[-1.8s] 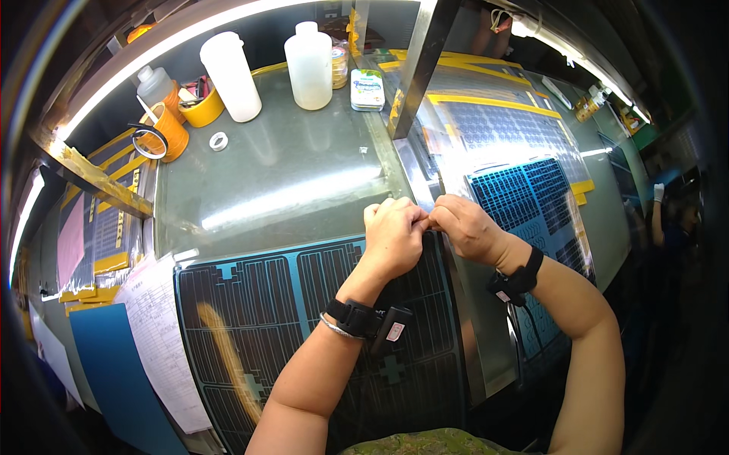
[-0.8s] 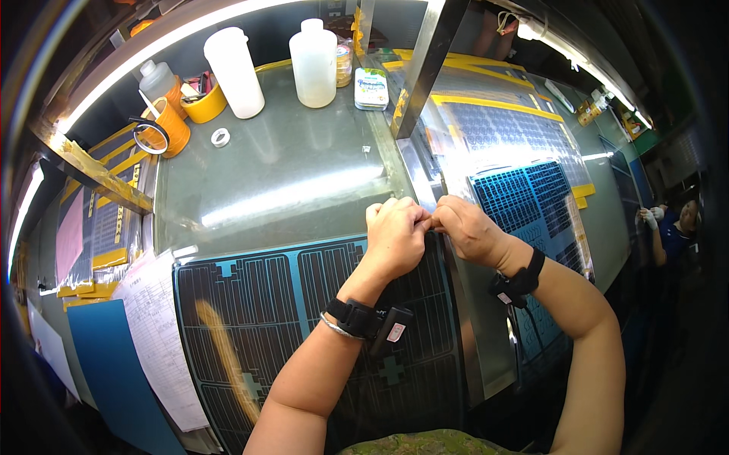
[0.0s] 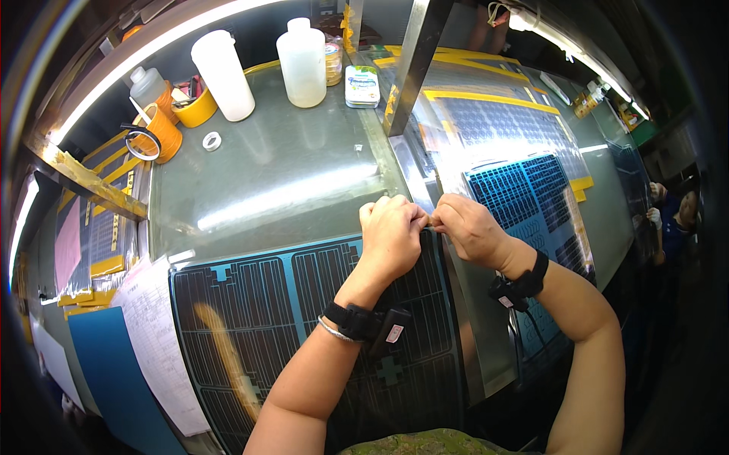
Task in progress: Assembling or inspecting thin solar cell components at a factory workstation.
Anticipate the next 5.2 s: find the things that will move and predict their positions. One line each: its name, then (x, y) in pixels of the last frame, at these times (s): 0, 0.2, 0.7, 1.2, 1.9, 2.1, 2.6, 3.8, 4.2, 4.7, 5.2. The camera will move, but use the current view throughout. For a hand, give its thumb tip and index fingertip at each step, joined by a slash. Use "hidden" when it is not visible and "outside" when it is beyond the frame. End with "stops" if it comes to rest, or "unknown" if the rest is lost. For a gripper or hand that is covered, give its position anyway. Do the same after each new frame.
left hand: (421, 219)/(420, 222) (419, 221)/(418, 222) (420, 226)/(418, 218) (421, 230)/(420, 218) (426, 238)/(424, 229) stops
right hand: (439, 228)/(441, 222) (442, 231)/(444, 226) (443, 229)/(445, 224) (446, 227)/(443, 220) (447, 236)/(446, 232) (445, 237)/(446, 232) (443, 234)/(447, 230) (449, 232)/(453, 228) (444, 234)/(444, 226) (443, 232)/(443, 227) (458, 234)/(455, 226)

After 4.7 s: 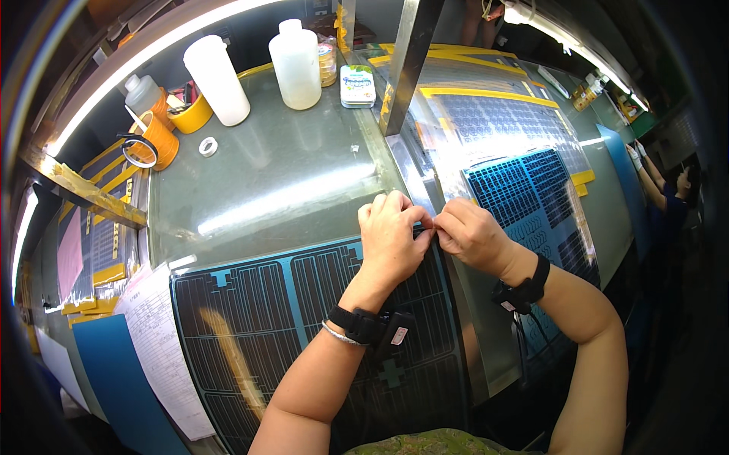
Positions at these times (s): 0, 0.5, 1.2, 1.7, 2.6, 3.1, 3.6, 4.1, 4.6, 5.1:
left hand: (428, 232)/(425, 226) (423, 229)/(419, 220) (419, 228)/(417, 220) (419, 234)/(419, 223) (411, 236)/(414, 221) (412, 226)/(407, 219) stops
right hand: (443, 231)/(444, 226) (459, 233)/(455, 225) (461, 245)/(452, 234) (457, 225)/(456, 222) (436, 231)/(435, 226) (451, 245)/(439, 233) (449, 241)/(439, 230) (450, 245)/(446, 238) (451, 241)/(445, 235) (450, 238)/(443, 230)

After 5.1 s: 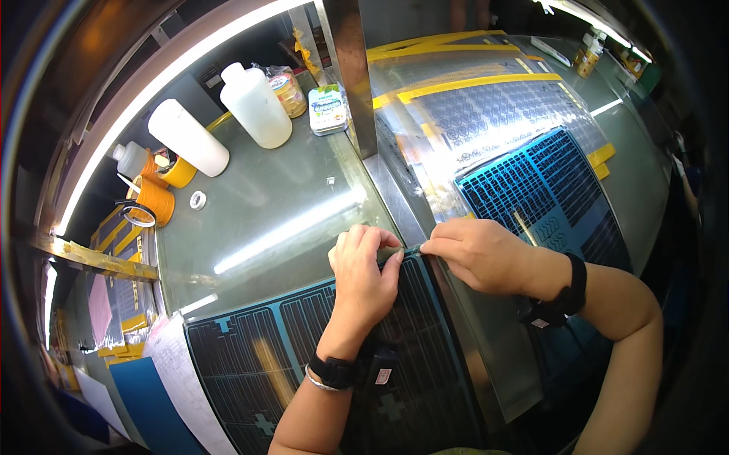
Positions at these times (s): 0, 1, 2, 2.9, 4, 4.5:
left hand: (397, 255)/(391, 246) (405, 252)/(399, 244) (413, 256)/(409, 243) (410, 247)/(406, 243) (407, 262)/(410, 253) (407, 265)/(409, 258)
right hand: (445, 263)/(437, 255) (442, 279)/(431, 260) (435, 251)/(436, 245) (434, 251)/(436, 247) (474, 241)/(472, 237) (453, 255)/(451, 245)

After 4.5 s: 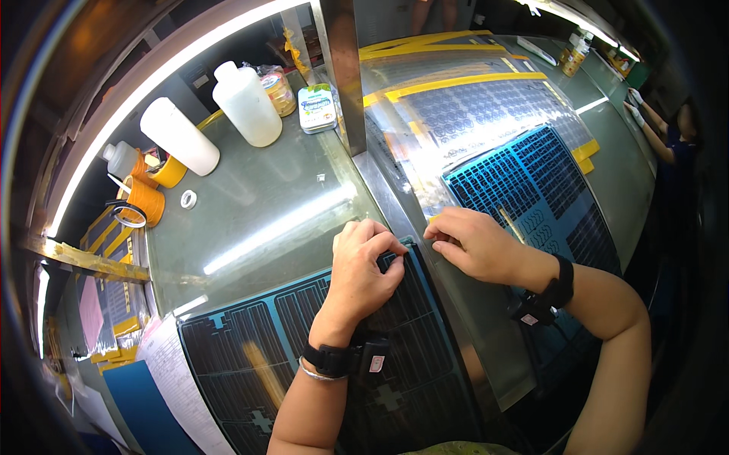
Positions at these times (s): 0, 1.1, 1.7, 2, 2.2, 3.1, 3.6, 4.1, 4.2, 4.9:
left hand: (396, 259)/(398, 252) (230, 326)/(196, 304) (371, 319)/(321, 275) (377, 318)/(352, 276) (384, 322)/(346, 278) (422, 307)/(429, 273) (425, 309)/(431, 277) (435, 315)/(444, 284) (438, 317)/(446, 285) (440, 309)/(444, 277)
right hand: (441, 249)/(439, 239) (441, 343)/(418, 293) (423, 346)/(401, 300) (347, 340)/(345, 292) (382, 312)/(386, 263) (435, 339)/(440, 289) (444, 294)/(441, 253) (435, 263)/(435, 257) (433, 262)/(436, 255) (507, 231)/(517, 234)

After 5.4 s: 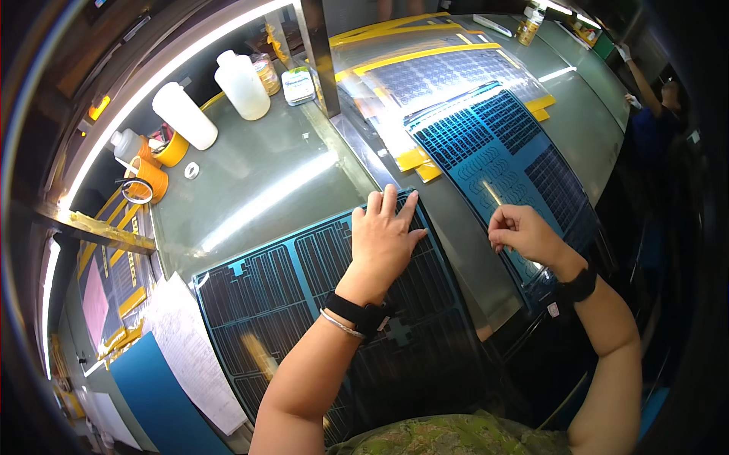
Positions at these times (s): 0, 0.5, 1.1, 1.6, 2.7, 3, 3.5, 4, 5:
small metal tin base: (302, 100) (302, 100) (302, 100) (302, 100) (302, 100) (295, 85) (288, 102) (244, 233) (251, 234)
tin lid with printed label and gold inside: (298, 84) (298, 84) (298, 84) (298, 84) (298, 84) (297, 76) (294, 95) (252, 224) (260, 227)
left hand: (421, 230)/(414, 193) (422, 229)/(411, 188) (411, 216)/(396, 179) (357, 203)/(337, 183) (262, 235)/(260, 226) (263, 231)/(259, 221) (270, 219)/(278, 206) (258, 228)/(269, 202) (266, 233)/(275, 206)
right hand: (491, 235)/(495, 236) (483, 216)/(477, 219) (474, 194)/(468, 192) (358, 120)/(359, 121) (291, 100)/(309, 79) (299, 93)/(321, 73) (298, 113)/(318, 91) (278, 253)/(262, 197) (288, 260)/(273, 199)

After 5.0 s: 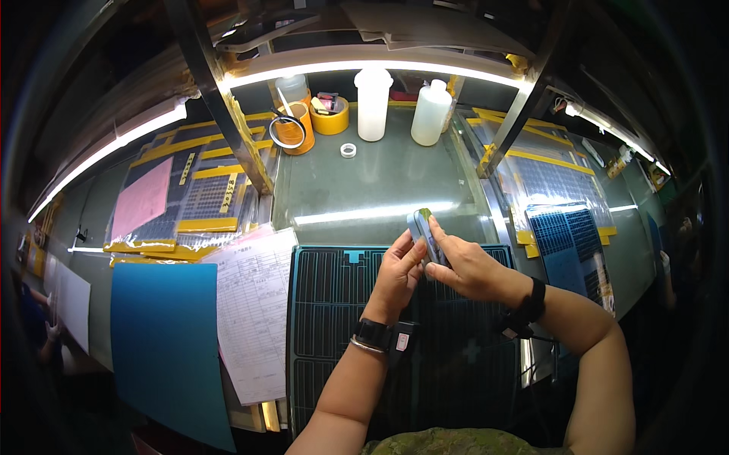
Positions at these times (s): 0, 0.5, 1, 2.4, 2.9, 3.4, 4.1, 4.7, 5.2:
small metal tin base: (419, 234) (415, 233) (427, 246) (416, 248) (415, 254) (434, 273) (419, 227) (444, 271) (442, 276)
tin lid with printed label and gold inside: (428, 233) (425, 233) (436, 240) (458, 238) (461, 277) (458, 287) stops
left hand: (420, 240)/(427, 223) (416, 237)/(427, 225) (419, 235)/(427, 218) (381, 228)/(413, 215) (393, 224)/(421, 229) (408, 233)/(419, 231) (419, 234)/(431, 241) (436, 254)/(435, 242) (419, 244)/(424, 237)
right hand: (430, 270)/(436, 217) (424, 268)/(433, 218) (427, 254)/(436, 209) (465, 237)/(457, 204) (474, 265)/(467, 249) (383, 245)/(361, 240) (351, 263)/(316, 246) (316, 232)/(312, 240) (316, 225)/(313, 226)

